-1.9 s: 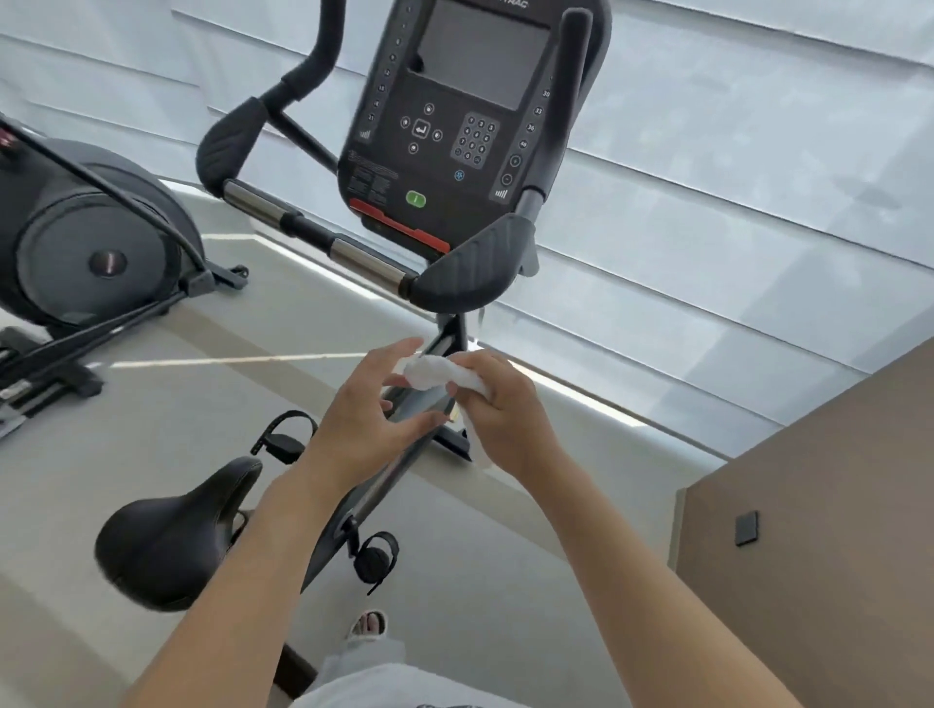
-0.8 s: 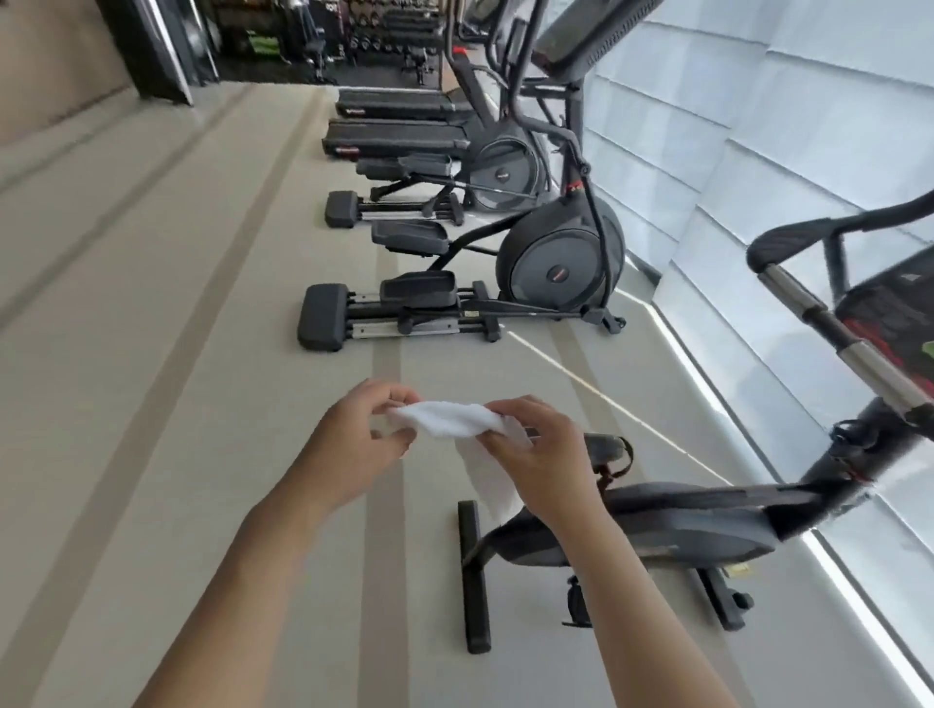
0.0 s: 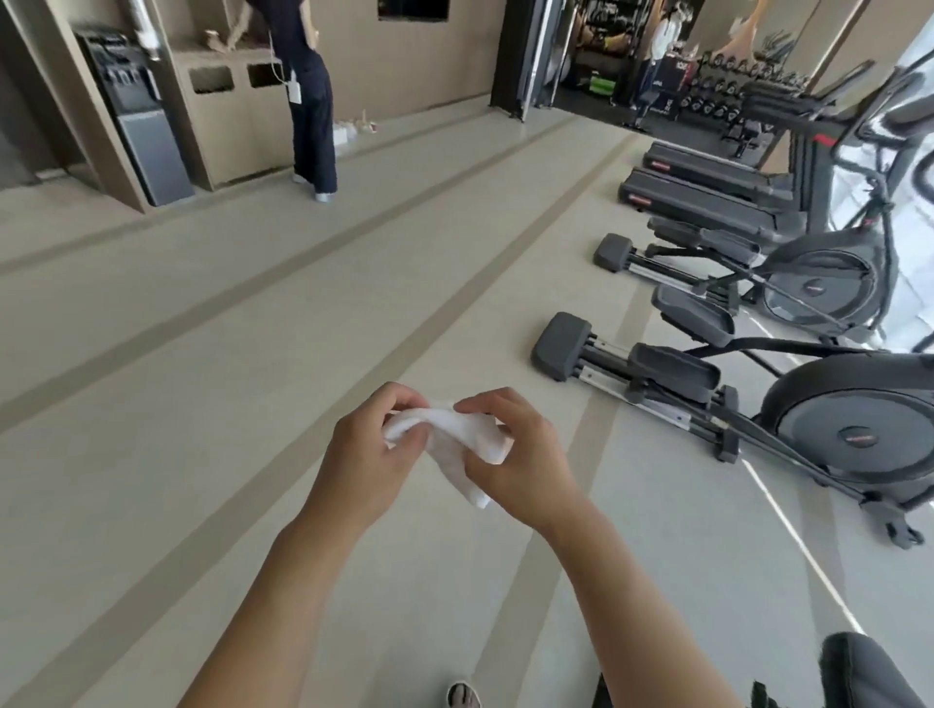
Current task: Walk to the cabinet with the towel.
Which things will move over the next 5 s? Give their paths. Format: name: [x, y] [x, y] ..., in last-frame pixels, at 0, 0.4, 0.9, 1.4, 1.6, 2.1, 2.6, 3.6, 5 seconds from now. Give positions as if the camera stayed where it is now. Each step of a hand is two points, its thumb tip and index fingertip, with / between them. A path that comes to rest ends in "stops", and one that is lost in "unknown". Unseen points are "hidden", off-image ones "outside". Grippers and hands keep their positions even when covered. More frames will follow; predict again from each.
small white towel: [455, 438] [362, 385] [383, 285] [366, 226] [344, 210] [269, 157] [257, 130] [280, 94] [209, 40]
left hand: [418, 426]/[424, 418] [336, 377]/[343, 362] [363, 270]/[361, 257] [312, 217]/[314, 207] [284, 198]/[286, 189] [207, 141]/[206, 135] [199, 116]/[199, 114] [237, 80]/[238, 77] [168, 31]/[169, 27]
right hand: [477, 455]/[458, 414] [363, 394]/[353, 346] [396, 290]/[379, 269] [377, 222]/[369, 208] [354, 205]/[346, 192] [280, 154]/[273, 140] [263, 126]/[258, 114] [284, 91]/[281, 82] [211, 36]/[207, 30]

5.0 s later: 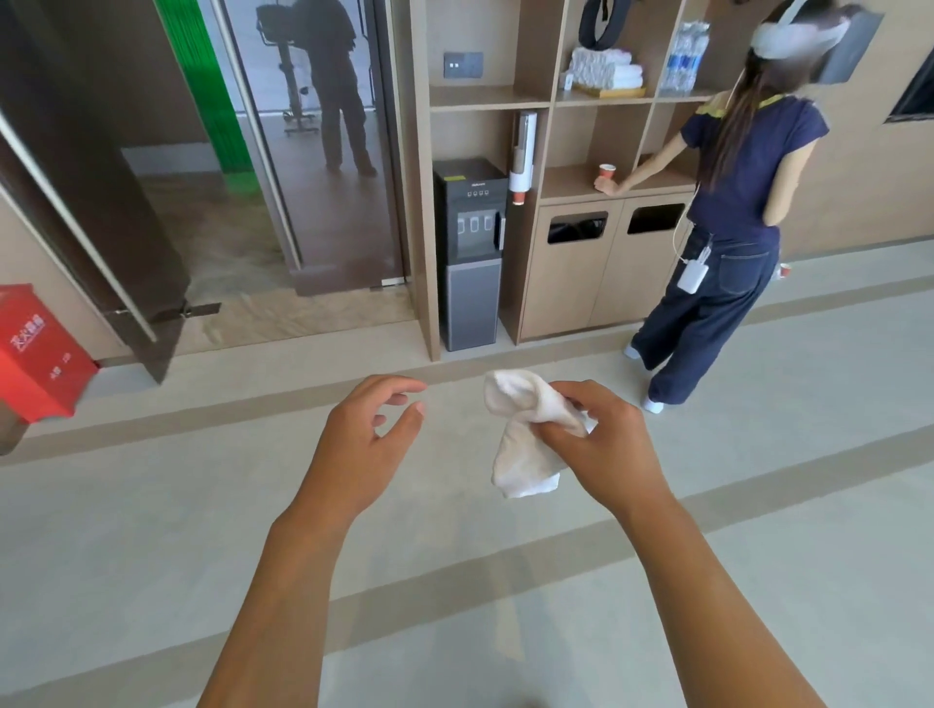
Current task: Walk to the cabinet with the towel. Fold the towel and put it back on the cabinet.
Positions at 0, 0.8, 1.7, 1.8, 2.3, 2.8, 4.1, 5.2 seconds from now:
small white towel: [527, 431] [553, 314] [469, 229] [469, 225] [510, 191] [526, 184] [485, 106] [476, 95]
left hand: [416, 404]/[427, 389] [492, 291]/[500, 282] [426, 215]/[432, 206] [427, 212]/[433, 204] [474, 179]/[481, 170] [503, 170]/[508, 161] [481, 102]/[481, 101] [481, 99]/[476, 98]
right hand: [541, 417]/[540, 394] [563, 306]/[561, 292] [476, 225]/[475, 213] [476, 221]/[475, 210] [514, 186]/[513, 177] [529, 178]/[530, 173] [484, 104]/[485, 89] [485, 100]/[482, 96]

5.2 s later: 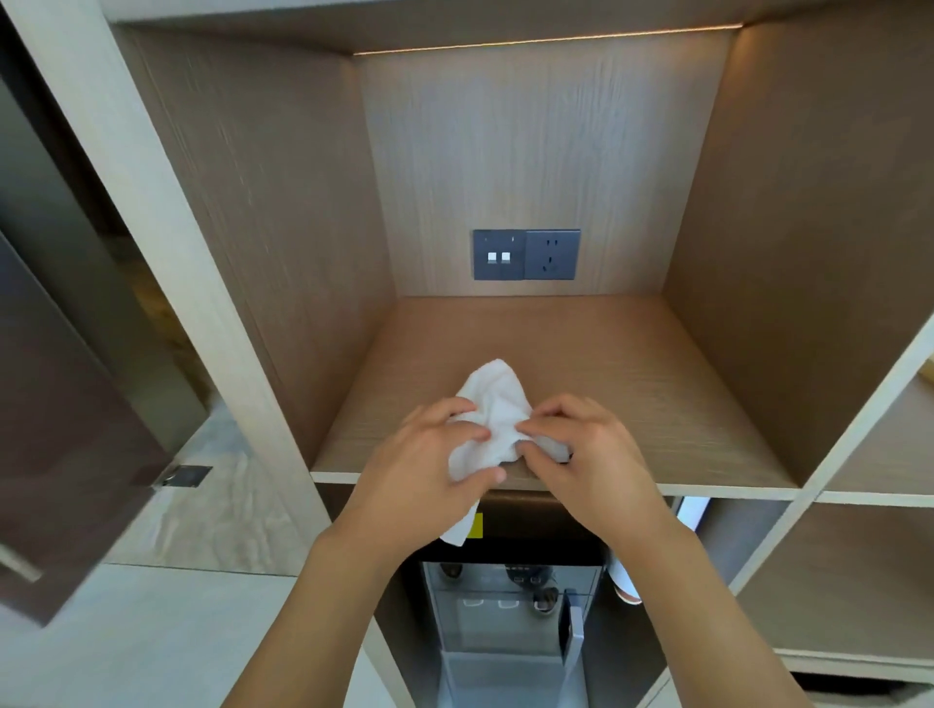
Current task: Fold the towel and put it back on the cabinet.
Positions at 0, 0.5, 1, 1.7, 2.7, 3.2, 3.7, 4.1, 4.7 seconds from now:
small white towel: [490, 429] [506, 417] [528, 410] [479, 429] [520, 460] [527, 456] [535, 474] [529, 482] [528, 481]
left hand: [500, 461]/[492, 435] [474, 350]/[486, 375] [439, 355]/[450, 367] [451, 354]/[449, 371] [494, 430]/[499, 393] [507, 451]/[513, 403] [512, 465]/[508, 431] [479, 444]/[488, 409] [489, 464]/[491, 429]
right hand: [524, 445]/[518, 429] [557, 329]/[542, 329] [599, 297]/[590, 316] [508, 405]/[513, 368] [671, 439]/[616, 407] [561, 432]/[560, 395] [585, 455]/[582, 427] [678, 477]/[647, 442] [566, 470]/[567, 424]

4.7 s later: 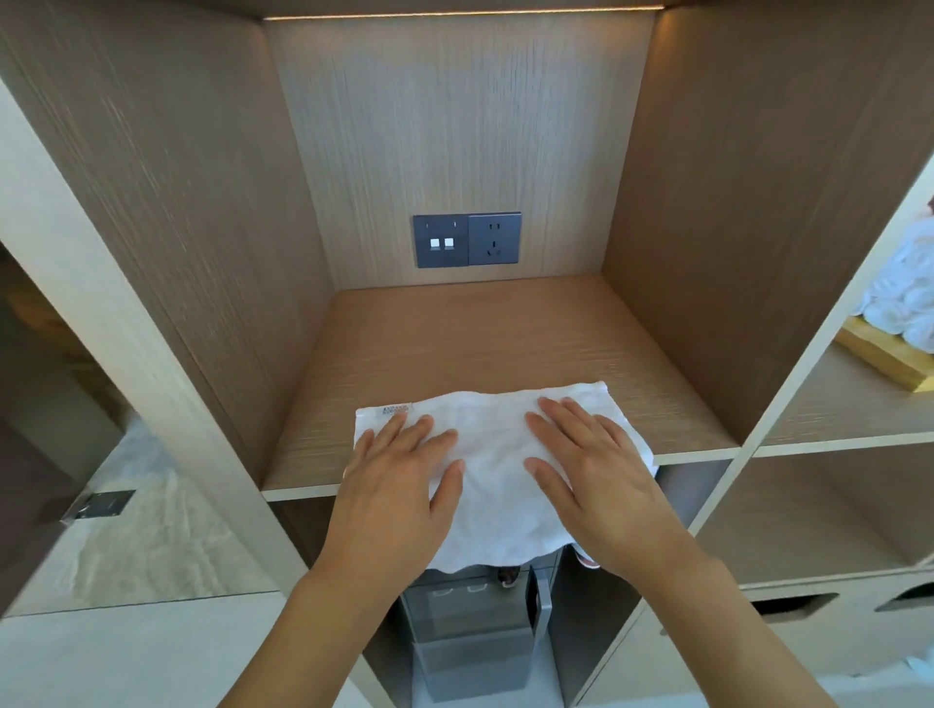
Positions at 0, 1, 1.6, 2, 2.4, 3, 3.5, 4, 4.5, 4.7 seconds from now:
small white towel: [496, 472] [492, 436] [498, 457] [499, 458] [503, 462] [505, 431] [481, 395] [485, 413] [478, 377] [479, 365]
left hand: [456, 459]/[453, 423] [457, 403]/[451, 368] [424, 472]/[435, 453] [411, 487]/[418, 452] [398, 477]/[398, 471] [333, 359]/[357, 351] [464, 452]/[470, 421] [407, 463]/[425, 456] [385, 290]/[399, 293] [374, 277]/[389, 291]
right hand: [534, 457]/[529, 410] [524, 404]/[523, 364] [592, 452]/[565, 426] [602, 470]/[583, 418] [634, 461]/[613, 433] [674, 323]/[658, 323] [527, 441]/[521, 416] [592, 435]/[576, 432] [569, 285]/[559, 291] [573, 256]/[558, 264]

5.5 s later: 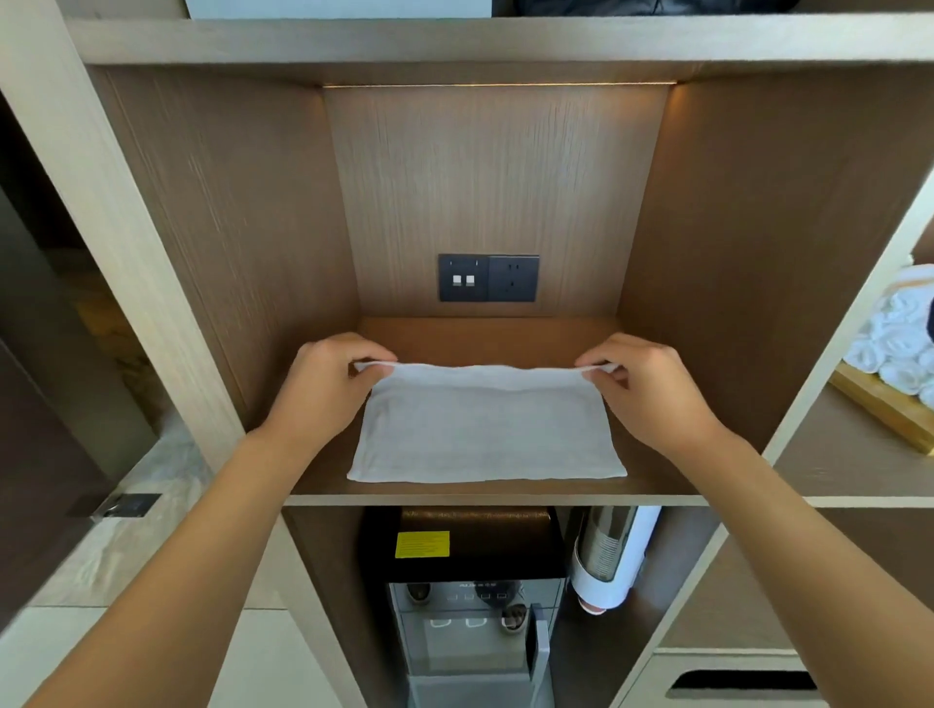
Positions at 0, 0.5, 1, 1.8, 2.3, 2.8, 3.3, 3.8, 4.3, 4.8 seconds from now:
small white towel: [486, 423] [490, 439] [492, 430] [495, 426] [482, 459] [498, 456] [490, 477] [490, 482] [502, 453] [493, 455]
left hand: [386, 367]/[396, 360] [371, 466]/[390, 459] [379, 472]/[389, 463] [463, 418]/[459, 384] [451, 423]/[407, 445] [474, 449]/[477, 408] [455, 501]/[461, 462] [453, 504]/[446, 484] [449, 376]/[455, 372] [468, 451]/[477, 423]
right hand: [592, 371]/[579, 367] [613, 465]/[599, 456] [622, 457]/[605, 452] [495, 422]/[511, 386] [528, 408]/[538, 371] [516, 458]/[517, 402] [537, 493]/[517, 441] [539, 502]/[522, 461] [549, 388]/[543, 378] [518, 451]/[509, 415]

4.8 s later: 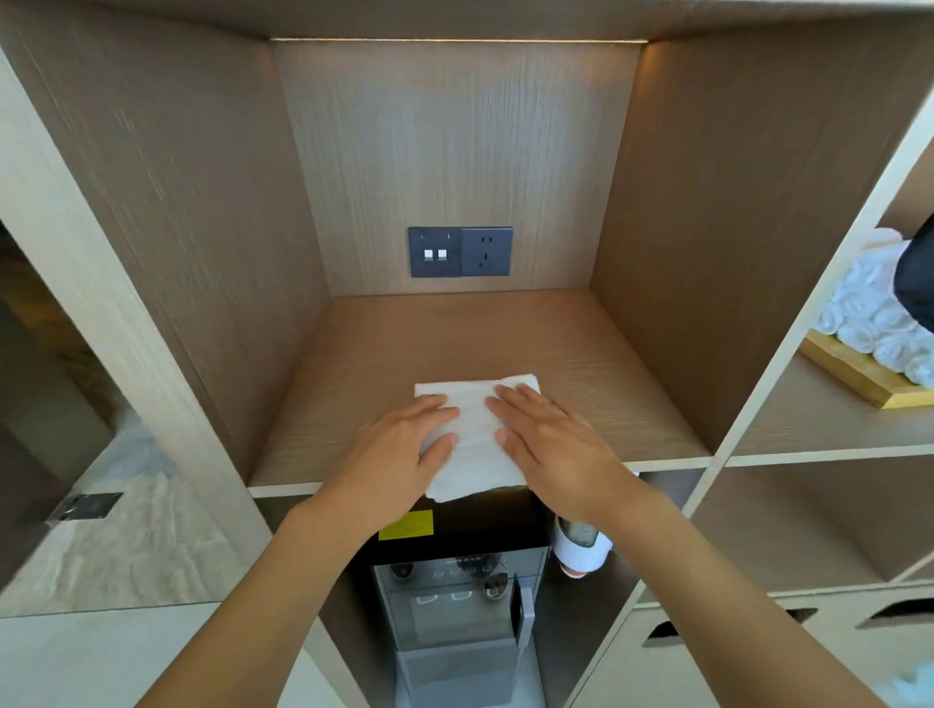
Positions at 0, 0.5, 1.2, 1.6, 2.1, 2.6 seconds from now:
small white towel: [476, 432] [491, 396] [505, 370] [524, 355] [565, 318] [567, 305]
left hand: [450, 430]/[458, 401] [466, 390]/[472, 370] [467, 409]/[480, 397] [479, 395]/[501, 378] [524, 356]/[541, 339] [531, 345]/[542, 321]
right hand: [502, 427]/[490, 391] [515, 387]/[505, 361] [532, 401]/[517, 384] [567, 386]/[543, 374] [562, 362]/[585, 326] [561, 343]/[587, 314]

